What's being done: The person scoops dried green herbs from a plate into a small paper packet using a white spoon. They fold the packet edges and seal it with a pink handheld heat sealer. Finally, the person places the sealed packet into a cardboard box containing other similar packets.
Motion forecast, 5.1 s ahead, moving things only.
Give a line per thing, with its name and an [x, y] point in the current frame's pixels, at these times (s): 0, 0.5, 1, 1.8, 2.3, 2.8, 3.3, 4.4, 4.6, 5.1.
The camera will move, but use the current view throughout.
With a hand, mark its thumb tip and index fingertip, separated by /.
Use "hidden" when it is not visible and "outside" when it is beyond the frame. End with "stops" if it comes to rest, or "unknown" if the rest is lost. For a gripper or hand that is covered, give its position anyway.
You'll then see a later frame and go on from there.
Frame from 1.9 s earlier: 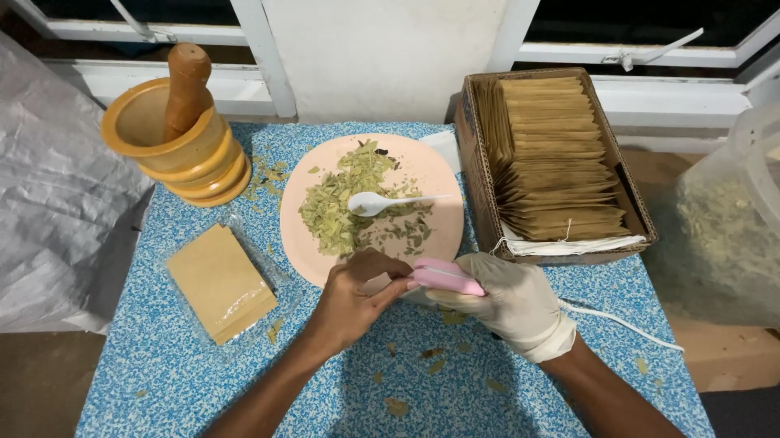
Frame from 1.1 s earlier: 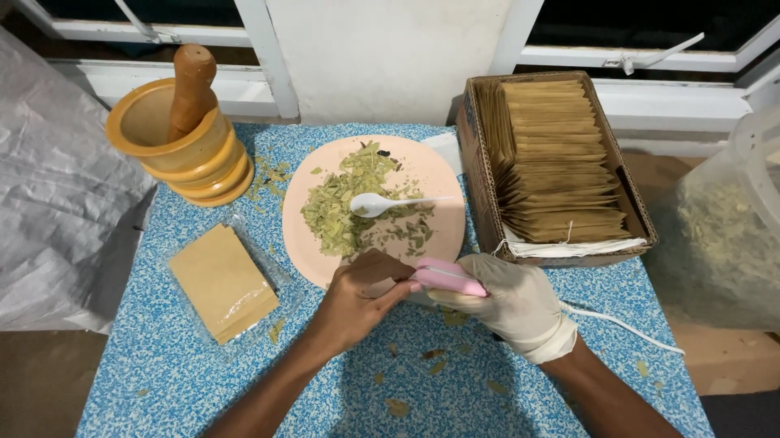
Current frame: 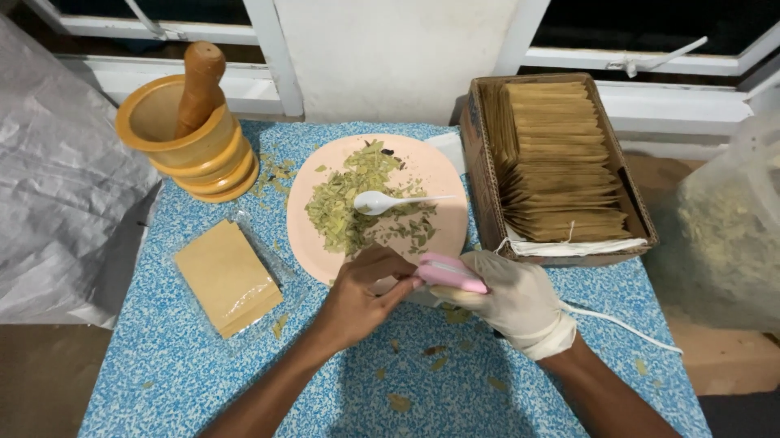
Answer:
pink handheld heat sealer: [456, 276] [545, 307] [601, 326] [606, 332] [620, 335] stops
small white tea bag: [413, 290] [424, 264] [427, 263] [427, 263] [415, 247] [410, 256] stops
left hand: [418, 277]/[417, 275] [408, 274]/[405, 261] [409, 274]/[406, 262] [410, 273]/[407, 261] [396, 255]/[391, 252] [397, 249]/[394, 242] [402, 259]/[399, 236] [398, 252]/[397, 245] [397, 252]/[398, 244] [402, 256]/[395, 234]
right hand: [443, 286]/[465, 277] [503, 338]/[520, 273] [570, 342]/[586, 288] [561, 359]/[569, 281] [403, 266]/[418, 212] [398, 247]/[407, 256] [402, 255]/[410, 253] [399, 250]/[409, 248] [406, 252]/[412, 246] [409, 253]/[413, 241]

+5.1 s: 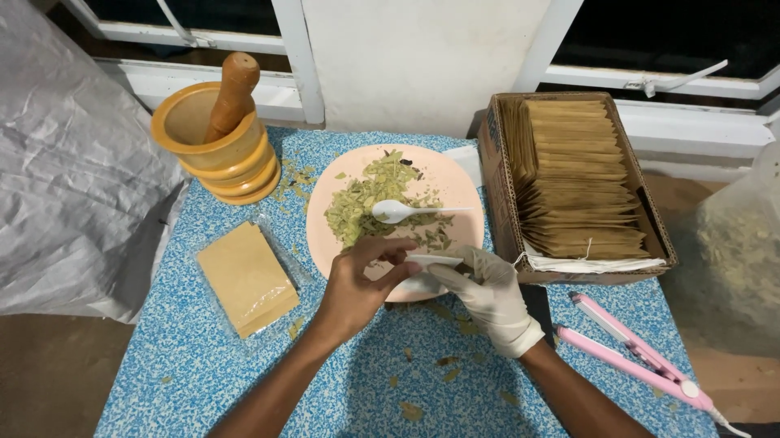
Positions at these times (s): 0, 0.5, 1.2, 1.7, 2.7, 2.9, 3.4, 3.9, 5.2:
small white tea bag: [430, 265] [419, 258] [359, 245] [351, 239] [356, 244] [356, 245] [364, 248] [369, 251] [405, 313]
brown paper packet: hidden hidden hidden hidden [288, 323] [298, 336] [416, 292] [414, 310] [406, 330]
left hand: [420, 266]/[414, 244] [408, 257]/[401, 248] [344, 246]/[345, 238] [337, 238]/[334, 235] [342, 248]/[340, 238] [342, 248]/[340, 242] [350, 246]/[353, 248] [356, 253]/[355, 251] [394, 305]/[392, 305]
right hand: [426, 263]/[430, 251] [432, 271]/[438, 259] [312, 309]/[305, 305] [290, 306]/[287, 307] [304, 326]/[298, 321] [339, 345]/[325, 336] [454, 262]/[453, 252] [448, 277]/[445, 270] [436, 291]/[432, 287]

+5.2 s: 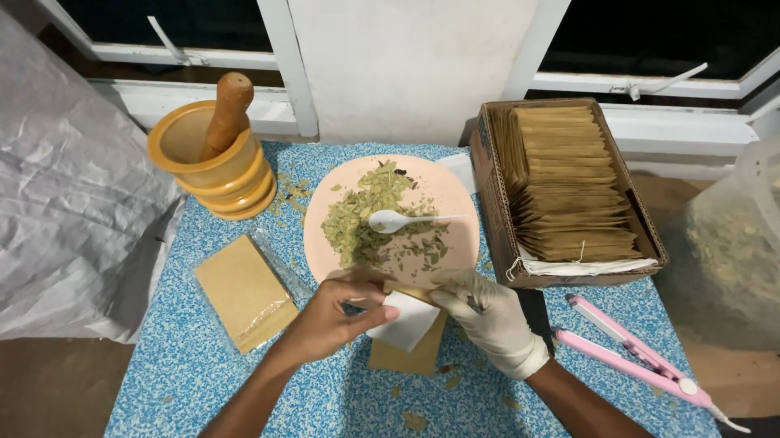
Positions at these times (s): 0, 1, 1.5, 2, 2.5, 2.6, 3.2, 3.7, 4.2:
small white tea bag: [405, 320] [403, 311] [406, 310] [363, 258] [373, 267] [387, 278] [402, 285] [394, 299] [357, 274]
brown paper packet: [407, 337] [397, 330] [395, 336] [412, 345] [413, 355] [407, 362] [406, 370] [411, 377] [421, 337]
left hand: [394, 312]/[392, 312] [394, 302]/[393, 298] [395, 301]/[392, 298] [350, 263]/[350, 247] [363, 273]/[363, 247] [368, 279]/[373, 266] [389, 300]/[407, 290] [393, 300]/[394, 294] [363, 279]/[364, 279]
right hand: [435, 297]/[431, 293] [442, 289]/[431, 290] [436, 296]/[423, 295] [434, 300]/[436, 315] [429, 305]/[422, 305] [426, 310]/[420, 312] [425, 313]/[416, 322] [420, 324]/[415, 336] [443, 290]/[442, 296]

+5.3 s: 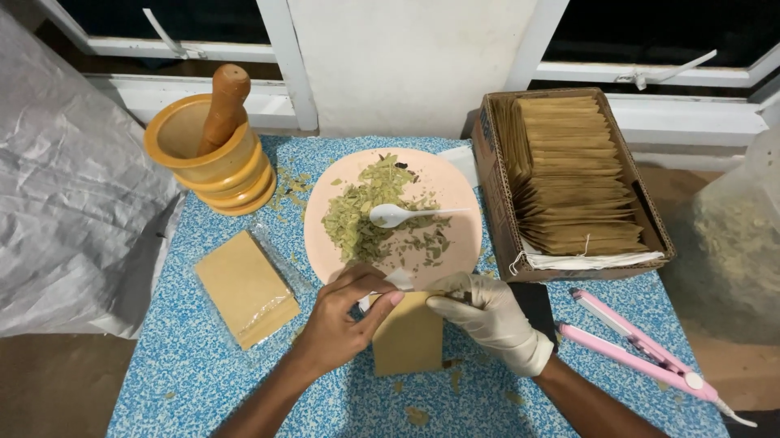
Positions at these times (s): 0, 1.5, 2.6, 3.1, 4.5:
small white tea bag: [390, 286] [390, 296] [372, 277] [351, 265] hidden
brown paper packet: [408, 331] [408, 347] [420, 340] [420, 286] [392, 255]
left hand: [398, 299]/[399, 292] [402, 312]/[402, 304] [370, 271]/[374, 278] [387, 278]/[357, 268] [389, 289]/[390, 283]
right hand: [430, 302]/[424, 300] [423, 298]/[423, 309] [451, 296]/[446, 309] [410, 284]/[412, 261] [412, 289]/[407, 284]

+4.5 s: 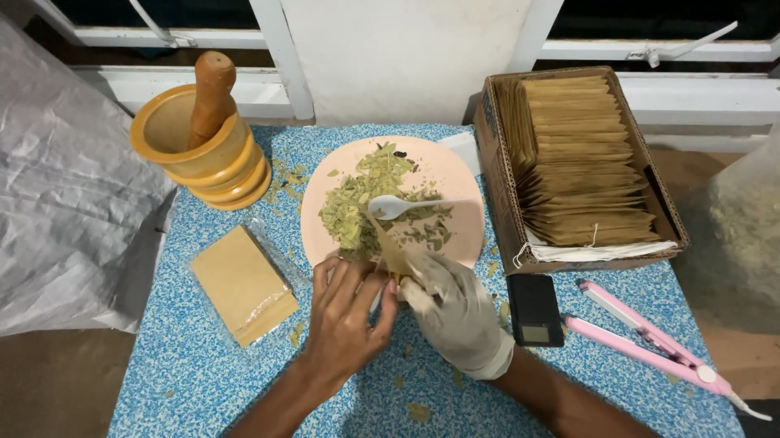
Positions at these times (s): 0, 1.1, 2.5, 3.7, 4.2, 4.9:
small white tea bag: hidden [337, 250] [354, 243] [362, 249] [355, 253] [356, 254]
brown paper packet: [391, 249] [399, 241] [412, 245] [422, 255] [419, 261] [418, 267]
left hand: [389, 285]/[390, 278] [348, 258]/[349, 257] [353, 258]/[360, 257] [355, 263]/[368, 265] stops
right hand: [413, 284]/[407, 279] [455, 260]/[457, 246] [455, 246]/[452, 240] [441, 272]/[434, 269] [447, 264]/[440, 259] [450, 255]/[439, 266]

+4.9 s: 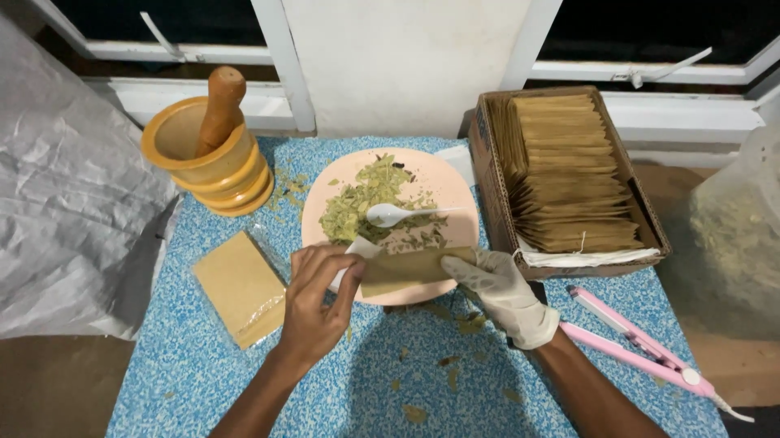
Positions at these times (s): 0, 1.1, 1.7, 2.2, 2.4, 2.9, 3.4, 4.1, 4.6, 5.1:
small white tea bag: [356, 257] [351, 258] [360, 263] [352, 283] [349, 284] [348, 281] [354, 271] [350, 274] stops
left hand: [356, 266]/[368, 264] [352, 264]/[362, 263] [368, 269]/[373, 274] [379, 277]/[375, 279] [380, 276]/[372, 280] [378, 271]/[371, 277] [377, 271]/[374, 276] [374, 272]/[373, 273] [374, 274]/[373, 276] [372, 278]/[372, 277]
right hand: [446, 260]/[435, 271] [435, 294]/[419, 293] [434, 292]/[426, 284] [443, 288]/[435, 282] [456, 286]/[447, 280] [489, 311]/[479, 305] [501, 327]/[487, 320] [509, 333]/[488, 324] [491, 294]/[470, 286] [487, 289]/[448, 277]

